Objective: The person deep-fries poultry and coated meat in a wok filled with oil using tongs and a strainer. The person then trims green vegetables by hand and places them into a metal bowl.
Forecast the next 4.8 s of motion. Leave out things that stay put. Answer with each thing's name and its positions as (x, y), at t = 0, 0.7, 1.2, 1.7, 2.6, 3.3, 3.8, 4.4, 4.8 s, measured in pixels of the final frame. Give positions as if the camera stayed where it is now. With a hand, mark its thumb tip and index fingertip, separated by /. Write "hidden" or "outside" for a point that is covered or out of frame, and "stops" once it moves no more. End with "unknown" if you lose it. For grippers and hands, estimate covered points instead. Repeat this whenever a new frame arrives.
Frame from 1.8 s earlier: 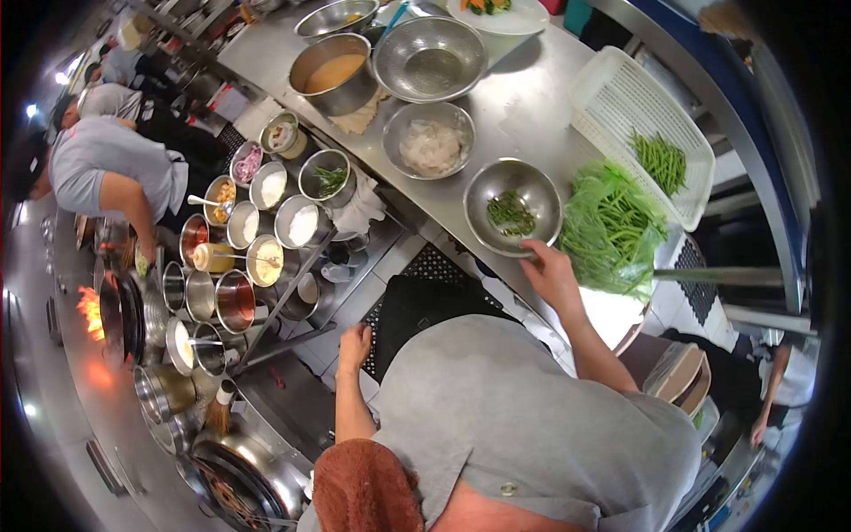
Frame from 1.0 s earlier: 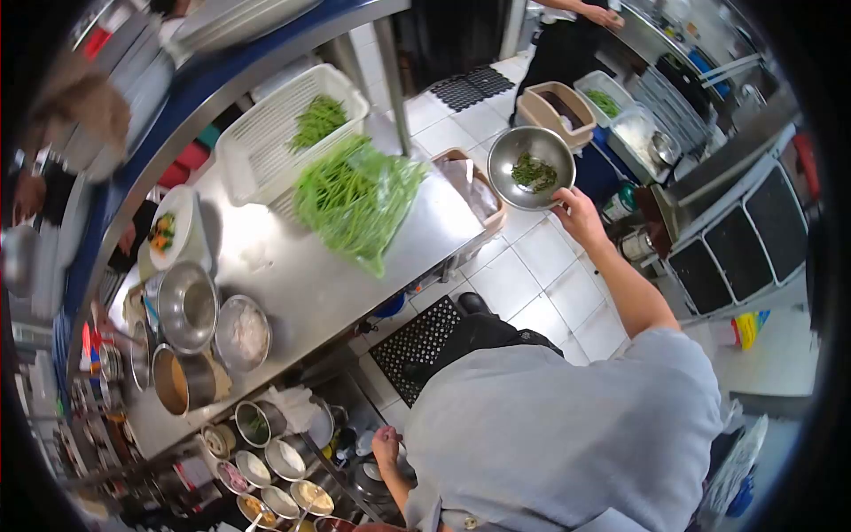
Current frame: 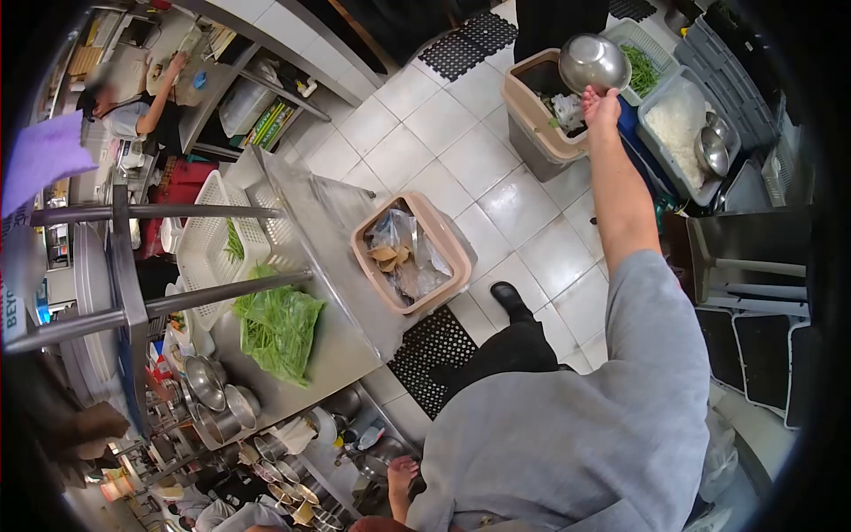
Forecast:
small steel mixing bowl: (593, 64) (378, 261) (257, 386) stops
left hand: (408, 462)/(410, 458) (454, 457)/(457, 455) (386, 489)/(387, 485) (400, 521)/(401, 517) outside outside outside outside outside
right hand: (615, 87)/(589, 85) (427, 302)/(419, 300) (286, 419)/(268, 415) (337, 502)/(338, 496) outside outside outside outside outside

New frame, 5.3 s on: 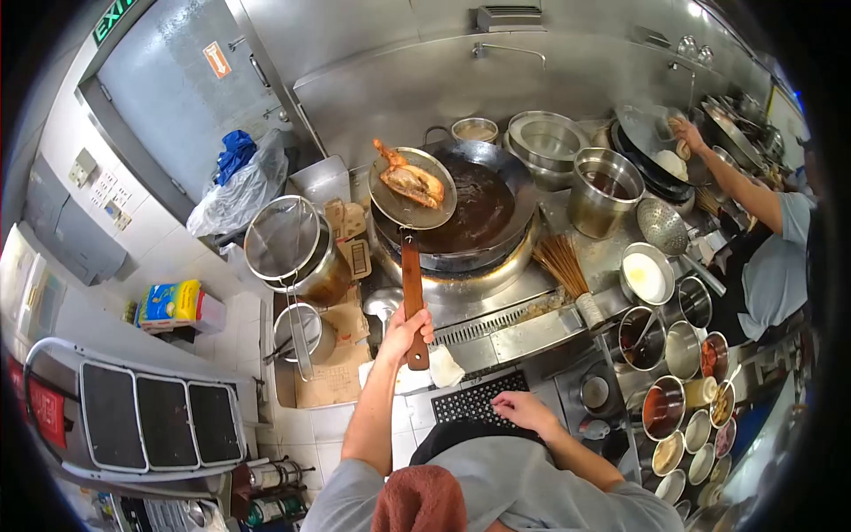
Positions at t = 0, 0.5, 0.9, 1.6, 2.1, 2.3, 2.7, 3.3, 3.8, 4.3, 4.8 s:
large strainer with wooden handle: (412, 188) (408, 185) (407, 182) (417, 184) (429, 185) (407, 179) (414, 173) (424, 167) (419, 171) (403, 168) (411, 157)
golden fried poultry piece: (411, 181) (404, 178) (407, 176) (411, 178) (421, 182) (403, 173) (411, 165) (422, 159) (419, 163) (418, 156) (442, 152)
perforated steel colander bowl: hidden hidden hidden hidden hidden hidden outside (675, 486) (534, 205) (444, 158) (456, 169)
left hand: (425, 311)/(425, 305) (424, 318)/(422, 308) (423, 317)/(424, 306) (451, 311)/(453, 307) (487, 307)/(486, 317) (450, 302)/(444, 315) (440, 302)/(440, 297) (430, 308)/(429, 299) (436, 323)/(434, 312) (442, 317)/(430, 309) (424, 327)/(411, 310)
right hand: (496, 409)/(494, 403) (488, 427)/(489, 423) (485, 431)/(485, 427) outside unknown

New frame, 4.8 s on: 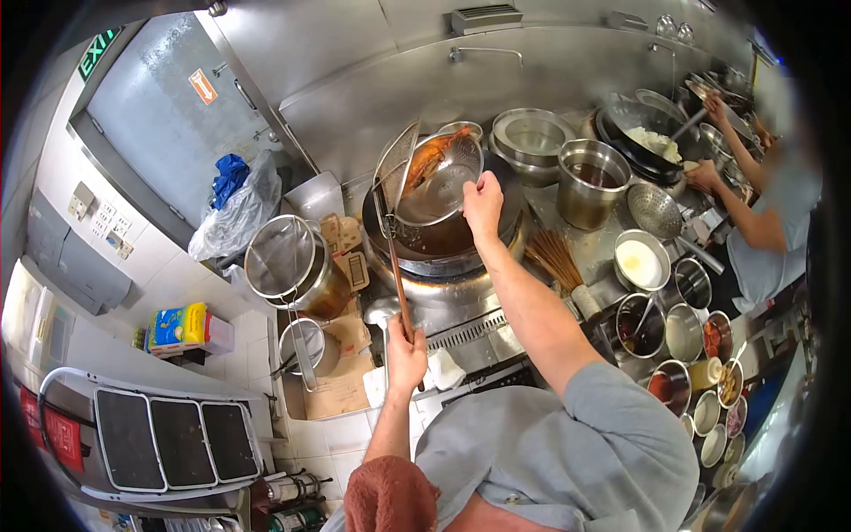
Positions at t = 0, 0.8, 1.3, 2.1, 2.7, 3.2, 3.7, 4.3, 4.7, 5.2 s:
fine mesh skimmer with wire handle: (281, 255) (281, 255) (281, 255) (281, 255) (281, 255) (281, 255) (281, 255) (281, 255) (280, 256) (464, 123)
large strainer with wooden handle: (398, 168) (419, 187) (419, 173) (389, 181) (414, 205) (413, 211) (411, 218) (355, 177) (258, 191) (275, 246)
golden fried poultry piece: (427, 160) (439, 210) (457, 181) (503, 176) hidden hidden hidden hidden hidden hidden
perforated steel colander bowl: (437, 177) (445, 218) (458, 194) (497, 179) (708, 506) hidden hidden hidden hidden hidden
left hand: (418, 332)/(405, 317) (384, 359)/(374, 345) (376, 337)/(366, 319) (393, 320)/(395, 301) (438, 334)/(442, 316) (487, 375)/(492, 356) (441, 329)/(443, 336) (388, 337)/(387, 334) (290, 334)/(294, 322) (289, 345)/(295, 339)
right hand: (470, 185)/(476, 192) (472, 225)/(475, 237) (486, 197)/(491, 209) (530, 190)/(537, 200) (694, 507)/(699, 503) unknown

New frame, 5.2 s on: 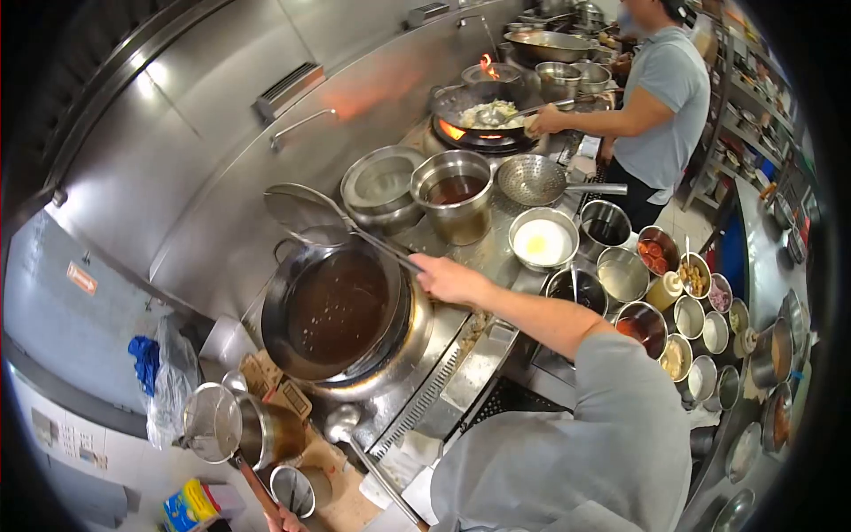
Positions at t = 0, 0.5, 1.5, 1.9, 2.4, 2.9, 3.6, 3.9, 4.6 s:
fine mesh skimmer with wire handle: (307, 215) (334, 250) (303, 282) (338, 232) (323, 319) (284, 293) (321, 295) (314, 315) (338, 227)
left hand: (274, 513)/(276, 504) (304, 485)/(306, 469) (378, 349)/(373, 354) (377, 359)/(366, 348) (404, 431)/(395, 420) (428, 432)/(428, 424) (411, 447)/(410, 437) (419, 436)/(415, 427) (365, 367)/(353, 354)
right hand: (419, 279)/(412, 265) (431, 285)/(427, 283) (421, 300)/(405, 290) (436, 234)/(416, 220) (429, 315)/(412, 309) (380, 310)/(371, 302) (415, 284)/(403, 280) (415, 308)/(401, 302) (428, 236)/(408, 221)

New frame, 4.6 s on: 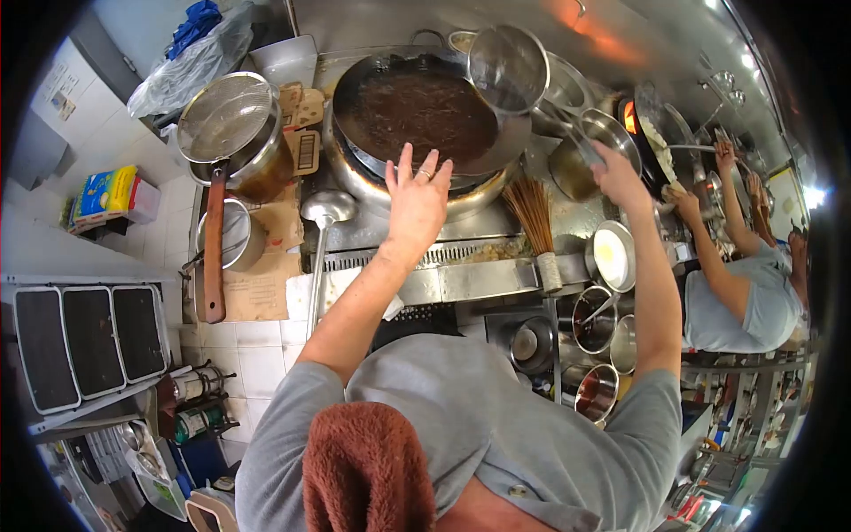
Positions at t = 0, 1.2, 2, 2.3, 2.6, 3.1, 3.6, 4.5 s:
fine mesh skimmer with wire handle: (508, 69) (516, 55) (445, 110) (420, 77) (417, 21) (365, 17) (356, 39) (232, 107)
left hand: (445, 184)/(447, 164) (436, 222)/(433, 180) (494, 252)/(490, 230) (492, 195)/(506, 206) (437, 157)/(445, 159) (298, 57)/(295, 58) (315, 68)/(311, 72) (171, 271)/(181, 269)
right hand: (593, 160)/(591, 134) (582, 166)/(579, 141) (534, 223)/(521, 205) (490, 213)/(488, 173) (493, 236)/(499, 170) (512, 335)/(511, 318) (512, 351)/(518, 334) (437, 352)/(435, 336)

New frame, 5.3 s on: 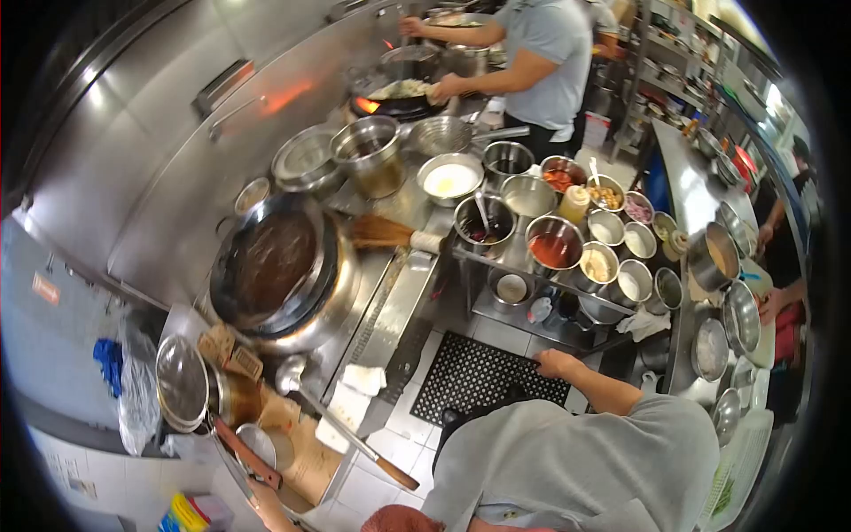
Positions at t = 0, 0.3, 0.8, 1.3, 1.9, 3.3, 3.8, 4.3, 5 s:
metal tongs with black grips: hidden hidden (341, 394) (394, 258) (607, 299) (694, 391) (565, 292) (425, 220) (259, 180)
steel bowl of white coated meat: (710, 348) (710, 348) (710, 348) (710, 348) (710, 348) (638, 378) (524, 281) (390, 268) (346, 275)
left hand: (256, 483)/(250, 478) (291, 482)/(286, 485) (364, 423)/(361, 423) (397, 298)/(394, 300) (583, 311)/(588, 293) (617, 382)/(620, 378) (506, 323)/(505, 307) (396, 314)/(394, 323) (363, 314)/(357, 307)
right hand: (540, 370)/(534, 361) (570, 365)/(564, 360) (581, 352)/(576, 343) (595, 380)/(593, 372) (594, 333)/(608, 304) (695, 418)/(697, 406) (604, 298)/(605, 277) (448, 203)/(441, 192) (281, 147)/(274, 145)

